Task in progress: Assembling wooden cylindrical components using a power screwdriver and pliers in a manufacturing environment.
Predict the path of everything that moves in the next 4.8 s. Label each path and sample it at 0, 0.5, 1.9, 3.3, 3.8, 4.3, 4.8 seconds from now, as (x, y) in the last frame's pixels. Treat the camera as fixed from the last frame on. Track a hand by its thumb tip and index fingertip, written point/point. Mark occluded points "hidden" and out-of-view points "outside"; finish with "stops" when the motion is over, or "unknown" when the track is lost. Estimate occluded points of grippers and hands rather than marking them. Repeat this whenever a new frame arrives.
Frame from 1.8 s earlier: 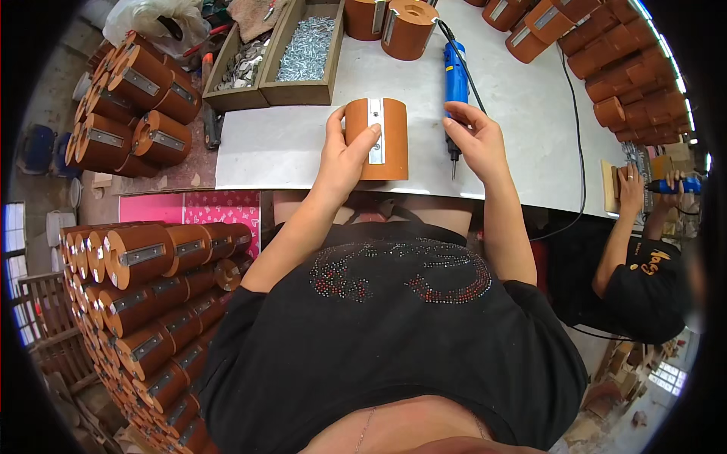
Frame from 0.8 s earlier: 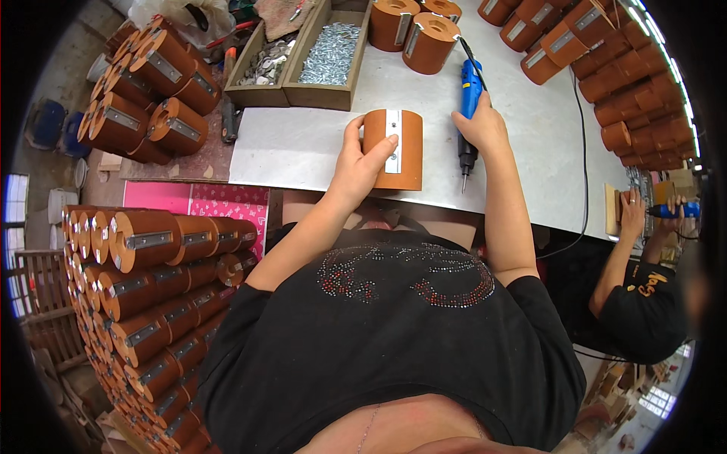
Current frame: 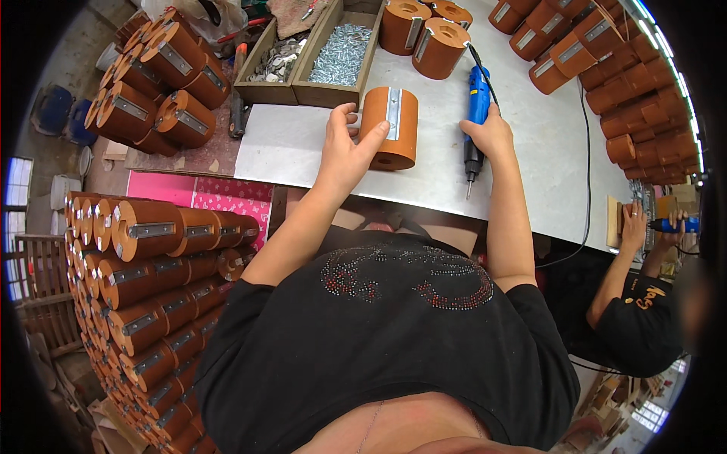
blue power screwdriver: (477, 118) (511, 122) (560, 136) (556, 144) (562, 161) (565, 170) (581, 188)
left hand: (384, 125)/(353, 107) (374, 132)/(360, 104) (442, 172)/(442, 159) (438, 182)/(434, 155) (440, 188)/(437, 202) (368, 150)/(369, 163) (332, 57)/(332, 50)
right hand: (463, 125)/(495, 106) (501, 120)/(505, 110) (572, 130)/(569, 92) (577, 140)/(574, 108) (598, 174)/(593, 106) (604, 183)/(601, 124) (614, 206)/(619, 148)

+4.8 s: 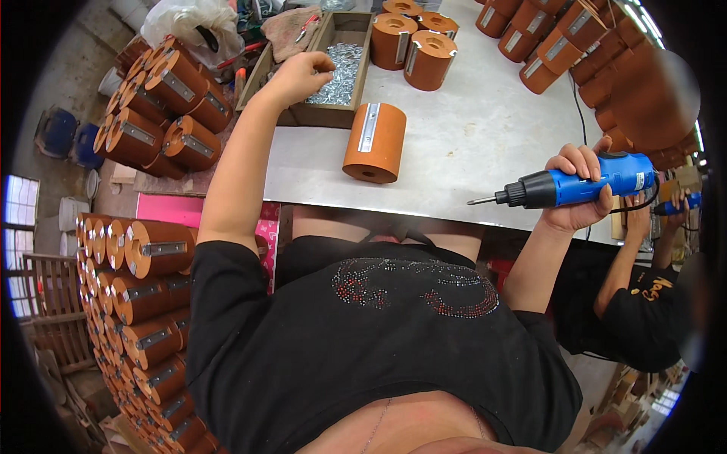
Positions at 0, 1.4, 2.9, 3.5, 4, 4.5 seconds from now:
blue power screwdriver: (575, 184) (597, 187) (573, 211) (575, 203) (579, 189) (606, 208)
left hand: (330, 76)/(329, 69) (365, 100)/(361, 98) (432, 202)/(437, 200) (436, 205)/(437, 204) (440, 194)/(440, 207) (338, 72)/(338, 71)
right hand: (609, 199)/(609, 140) (581, 188)/(592, 131) (600, 258)/(637, 156) (612, 236)/(631, 138) (615, 206)/(616, 130) (606, 213)/(616, 162)

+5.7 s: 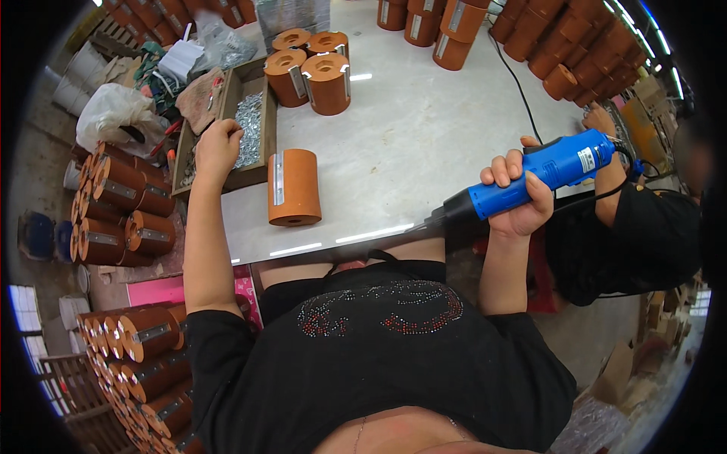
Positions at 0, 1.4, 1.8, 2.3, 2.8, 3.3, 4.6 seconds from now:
wooden cylinder with metal strips: (293, 187) (293, 187) (293, 187) (293, 187) (293, 187) (296, 185) (332, 206)
blue power screwdriver: (527, 178) (505, 176) (546, 176) (578, 193) (532, 215) (487, 174) (355, 99)
small silver screw: hidden (361, 206) (350, 216) (366, 231) (359, 220) (351, 206) (294, 201)
left hand: (240, 132)/(235, 132) (361, 214)/(355, 209) (347, 220)/(345, 216) (363, 235)/(361, 231) (377, 247)/(375, 233) (299, 185)/(274, 168) (342, 213)/(306, 185)
right hand: (531, 181)/(525, 132) (566, 182)/(555, 118) (539, 193)/(540, 103) (512, 245)/(529, 135) (530, 249)/(544, 132) (555, 183)/(542, 73) (316, 121)/(323, 47)

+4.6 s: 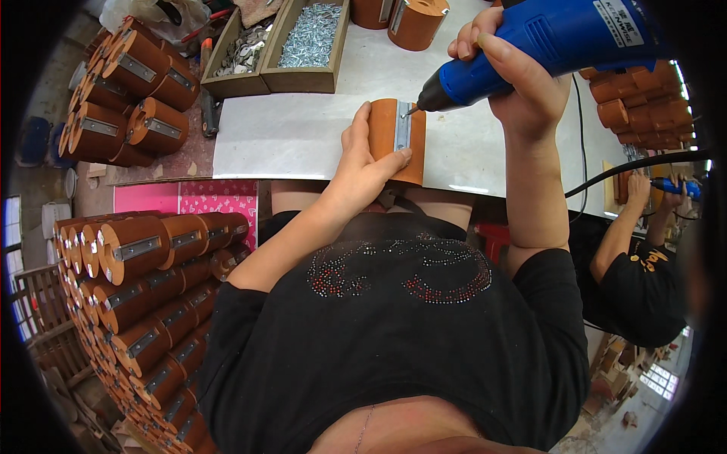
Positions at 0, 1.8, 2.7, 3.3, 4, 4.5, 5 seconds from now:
blue power screwdriver: (528, 48) (504, 32) (493, 34) (484, 29) (514, 38) (501, 34) (490, 31)
right hand: (491, 44)/outside (442, 33)/outside (431, 39)/outside (418, 37)/outside (481, 36)/outside (468, 32)/outside (454, 28)/outside

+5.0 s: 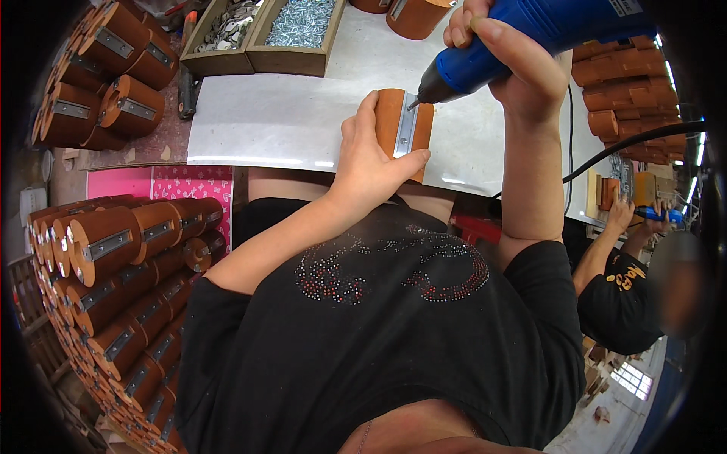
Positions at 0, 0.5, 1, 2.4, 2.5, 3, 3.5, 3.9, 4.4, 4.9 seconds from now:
wooden cylinder with metal strips: (403, 133) (403, 133) (405, 133) (401, 133) (402, 131) (378, 96) (369, 83) (365, 82) (367, 81) (374, 83)
blue power screwdriver: (520, 36) (507, 34) (470, 28) (484, 25) (486, 24) (573, 116) (534, 108) (523, 106) stops
left hand: (424, 155)/(368, 95) (423, 156)/(368, 96) (424, 155)/(370, 96) (422, 150)/(374, 94) (423, 150)/(374, 94) (403, 134)/(332, 53) (395, 128)/(312, 40) (395, 133)/(305, 47) (395, 136)/(302, 62) (401, 138)/(317, 96)
right hand: (485, 26)/outside (455, 25)/outside (425, 24)/outside (436, 21)/outside (440, 29)/outside (602, 112)/(594, 92) (557, 95)/(548, 82) (539, 90)/(531, 78) stops

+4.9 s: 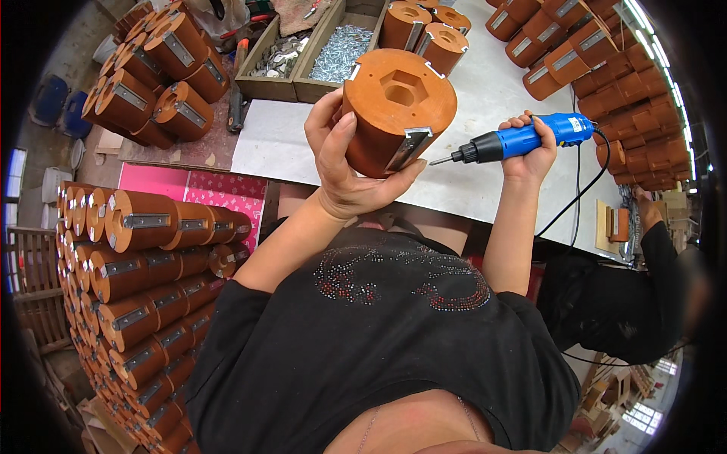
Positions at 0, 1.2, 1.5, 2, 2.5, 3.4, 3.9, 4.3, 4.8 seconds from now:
wooden cylinder with metal strips: (395, 111) (398, 146) (396, 143) (394, 140) (397, 134) (391, 132) (377, 118) (381, 119) (372, 122)
blue power screwdriver: (524, 138) (554, 117) (540, 98) (532, 87) (496, 59) (476, 46) (418, 26) (412, 22) (408, 16)
left hand: (416, 160)/(355, 114) (388, 164)/(407, 117) (384, 157)/(408, 114) (383, 157)/(406, 114) (406, 140)/(422, 95) (388, 158)/(393, 109) (392, 133)/(381, 82) (406, 111)/(385, 87) (408, 77)/(390, 42)
right hand: (534, 121)/(529, 112) (550, 103)/(551, 65) (515, 86)/(519, 47) (496, 76)/(512, 38) (453, 52)/(469, 20) (435, 44)/(442, 28) (385, 16)/(391, 14) (381, 8)/(389, 3) (376, 7)/(383, 2)

